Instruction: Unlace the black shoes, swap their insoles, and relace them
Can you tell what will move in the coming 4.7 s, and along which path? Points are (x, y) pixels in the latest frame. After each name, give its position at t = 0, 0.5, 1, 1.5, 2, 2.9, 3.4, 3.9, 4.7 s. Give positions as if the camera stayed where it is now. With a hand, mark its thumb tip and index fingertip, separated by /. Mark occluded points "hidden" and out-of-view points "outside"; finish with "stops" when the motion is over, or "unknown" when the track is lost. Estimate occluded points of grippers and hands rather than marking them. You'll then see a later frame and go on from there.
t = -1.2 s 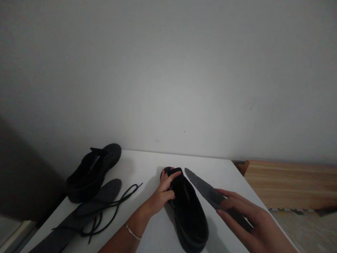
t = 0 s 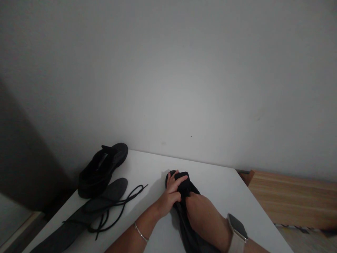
black leather shoe: (184, 216) (186, 218) (189, 218) (191, 216) (190, 214) (186, 221) (187, 221) (186, 221) (189, 218)
right hand: (192, 204)/(185, 209) (186, 197)/(181, 200) (202, 208)/(186, 208) (222, 241)/(206, 251) (214, 243)/(211, 247) (187, 212)/(178, 198) (184, 207)/(177, 197) (192, 216)/(186, 217) outside

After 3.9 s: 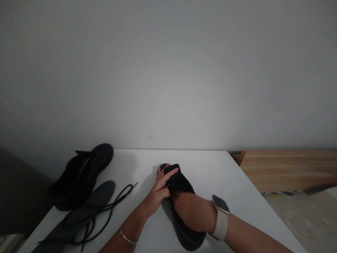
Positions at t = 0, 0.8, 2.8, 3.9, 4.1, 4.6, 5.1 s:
gray insole: hidden (180, 209) (173, 224) (173, 224) hidden hidden hidden
black leather shoe: (177, 213) (180, 210) (171, 206) (171, 206) (171, 206) (171, 206) (173, 199)
black shoelace: (110, 207) (110, 207) (114, 203) (197, 163) (198, 168) (200, 177) (218, 180)
left hand: (166, 197)/(177, 170) (166, 199)/(179, 172) (110, 206)/(110, 212) (135, 175)/(140, 169) (168, 169)/(174, 169) (188, 162)/(188, 153) (173, 178)/(177, 178)
right hand: (182, 209)/(176, 210) (194, 246)/outside (184, 237)/(183, 206) (256, 150)/(247, 155) (208, 159)/(204, 157) (205, 157)/(198, 163) (194, 162)/(194, 169)

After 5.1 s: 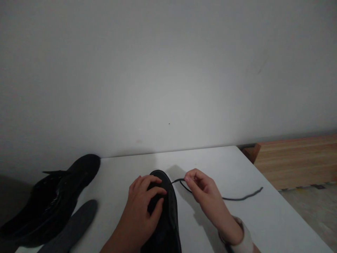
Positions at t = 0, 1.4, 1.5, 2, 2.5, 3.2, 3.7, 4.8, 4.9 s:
black leather shoe: (166, 221) (166, 224) (166, 224) (170, 227) (167, 227) (161, 225) (161, 226) (163, 229) (163, 229)
black shoelace: (224, 199) (215, 195) (216, 196) (212, 199) (210, 200) (197, 201) (190, 197) (143, 208) (151, 199)
left hand: (160, 198)/(167, 196) (159, 192)/(164, 195) (158, 192)/(162, 195) (159, 196)/(167, 196) (151, 190)/(159, 192) (147, 202)/(142, 195) (132, 211)/(138, 199) outside unknown
right hand: (186, 175)/(188, 184) (176, 192)/(179, 198) (174, 193)/(178, 199) (172, 200)/(173, 198) (173, 195)/(174, 199) (150, 187)/(150, 187) (150, 199)/(144, 203) (219, 188)/(217, 184) (244, 195)/(234, 186)

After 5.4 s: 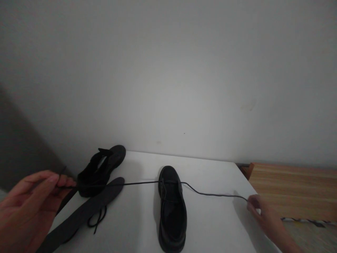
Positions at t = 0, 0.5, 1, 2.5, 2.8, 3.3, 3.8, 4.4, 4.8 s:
black shoelace: (170, 181) (172, 202) (171, 227) (178, 215) (178, 199) (173, 181) stops
right hand: (248, 202)/(248, 204) (291, 170)/(275, 163) (206, 140)/(204, 133) (194, 149)/(201, 153) (224, 133)/(224, 132) (250, 170)/(248, 169) (242, 179)/(240, 179) (189, 185)/(186, 189) (187, 188)/(184, 190)

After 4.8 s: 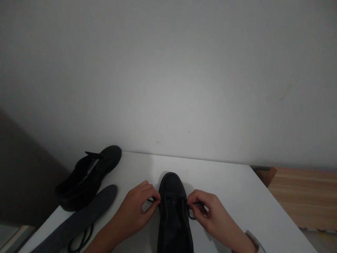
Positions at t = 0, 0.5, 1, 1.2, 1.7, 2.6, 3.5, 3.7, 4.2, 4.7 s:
black leather shoe: (174, 219) (174, 219) (174, 219) (174, 219) (174, 215) (176, 221) (173, 238) (173, 238) (173, 234) (173, 233)
black shoelace: (173, 197) (173, 197) (173, 197) (174, 197) (175, 197) hidden (173, 222) (173, 209) stops
left hand: (156, 198)/(159, 204) (157, 200)/(159, 205) (160, 200)/(161, 205) (159, 200)/(163, 201) (176, 223)/(170, 196) (164, 201)/(171, 199) (105, 176)/(102, 173) (150, 198)/(149, 198) (162, 206)/(160, 218) (161, 213)/(161, 228)
right hand: (192, 206)/(188, 209) (191, 202)/(188, 206) (189, 202)/(186, 206) (188, 202)/(186, 209) (181, 225)/(179, 195) (186, 208)/(176, 203) (279, 193)/(275, 188) (208, 198)/(205, 199) (190, 216)/(196, 232) (191, 215)/(191, 228)

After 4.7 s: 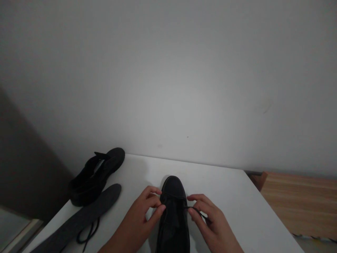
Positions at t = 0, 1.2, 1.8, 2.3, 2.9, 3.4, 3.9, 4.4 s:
black shoelace: (173, 201) (173, 201) (176, 207) (182, 193) (176, 197) (175, 199) (174, 202) (173, 203)
left hand: (163, 205)/(163, 218) (174, 221)/(167, 239) (171, 212)/(169, 230) (182, 196)/(180, 215) (156, 175)/(159, 173) (132, 174)/(133, 168) (133, 176)/(133, 175) (154, 205)/(153, 209)
right hand: (189, 207)/(189, 219) (188, 239)/outside (193, 207)/(199, 231) (195, 180)/(185, 195) (215, 184)/(205, 187) (227, 190)/(219, 182) (209, 204)/(202, 198) (197, 212)/(196, 217)

